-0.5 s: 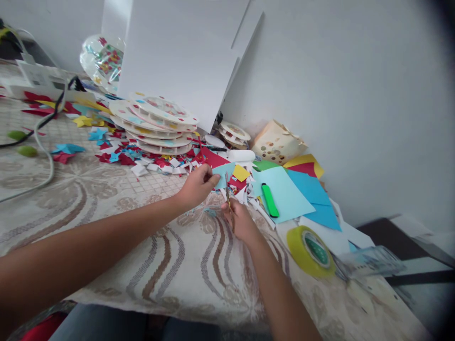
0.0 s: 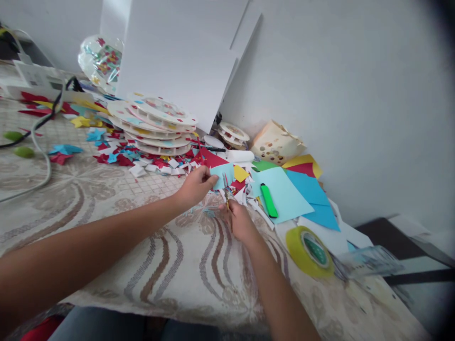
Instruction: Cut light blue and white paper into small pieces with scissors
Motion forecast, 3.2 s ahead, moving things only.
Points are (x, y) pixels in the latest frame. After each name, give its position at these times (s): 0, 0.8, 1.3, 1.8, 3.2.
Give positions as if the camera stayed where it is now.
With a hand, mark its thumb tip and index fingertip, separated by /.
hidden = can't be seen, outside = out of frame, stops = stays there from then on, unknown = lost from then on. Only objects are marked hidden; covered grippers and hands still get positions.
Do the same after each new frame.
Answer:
small light blue paper piece: (222, 175) (220, 174) (217, 163) (223, 174) (221, 176)
left hand: (216, 178)/(210, 181) (215, 176)/(208, 179) (213, 166)/(207, 169) (218, 177)/(214, 177) (217, 178)/(211, 180)

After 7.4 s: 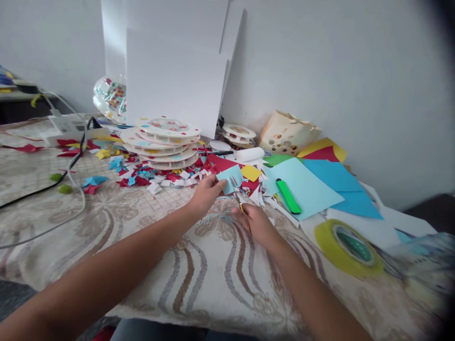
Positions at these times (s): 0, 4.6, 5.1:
small light blue paper piece: (230, 179) (241, 198) (240, 200)
left hand: (229, 182)/(226, 183) (233, 199)/(233, 203) (234, 200)/(233, 204)

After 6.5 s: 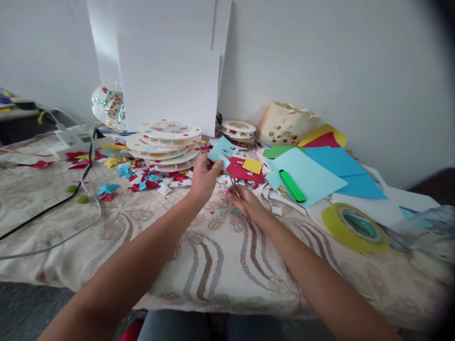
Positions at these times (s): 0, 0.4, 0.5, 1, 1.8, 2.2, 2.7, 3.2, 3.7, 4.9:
small light blue paper piece: (221, 152) (230, 158) (229, 159) (232, 164) (231, 165) (231, 164) (230, 165) (230, 165) (228, 163) (232, 165)
left hand: (224, 161)/(219, 158) (232, 170)/(223, 157) (231, 171)/(222, 156) (232, 177)/(228, 158) (232, 177)/(228, 159) (232, 176)/(227, 159) (232, 177)/(228, 160) (231, 177)/(227, 159) (230, 173)/(224, 157) (234, 177)/(228, 160)
right hand: (227, 194)/(228, 195) (229, 192)/(233, 199) (229, 194)/(234, 200) (232, 196)/(236, 203) stops

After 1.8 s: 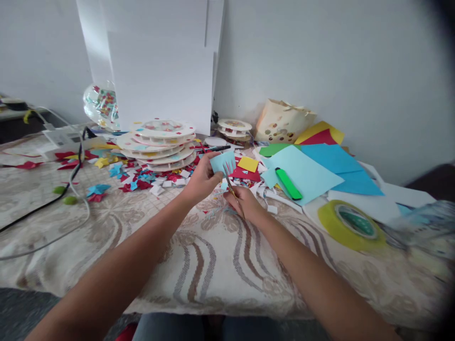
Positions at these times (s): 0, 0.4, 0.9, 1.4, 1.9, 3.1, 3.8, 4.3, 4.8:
small light blue paper piece: (223, 163) (223, 163) (223, 163) (223, 163) (220, 161) (225, 163) (223, 163) (218, 155) (225, 163)
left hand: (224, 175)/(220, 157) (225, 175)/(220, 157) (224, 176)/(220, 158) (224, 176)/(220, 157) (223, 171)/(216, 155) (227, 176)/(221, 158) (225, 176)/(221, 157) (220, 168)/(212, 150) (224, 174)/(215, 154)

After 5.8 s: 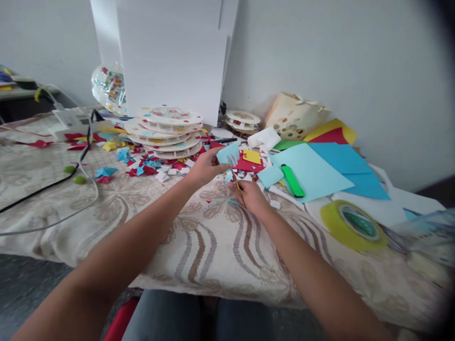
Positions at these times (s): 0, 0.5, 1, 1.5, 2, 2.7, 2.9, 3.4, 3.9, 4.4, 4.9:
small light blue paper piece: (228, 154) (233, 155) (224, 143) (234, 154) (234, 154) (232, 152) (232, 151) (229, 148) (233, 153) stops
left hand: (232, 168)/(232, 150) (229, 162)/(226, 160) (221, 154)/(217, 160) (229, 164)/(222, 169) (229, 164)/(223, 169) (227, 162)/(221, 167) (226, 162)/(221, 166) (225, 159)/(220, 163) (229, 163)/(223, 168) stops

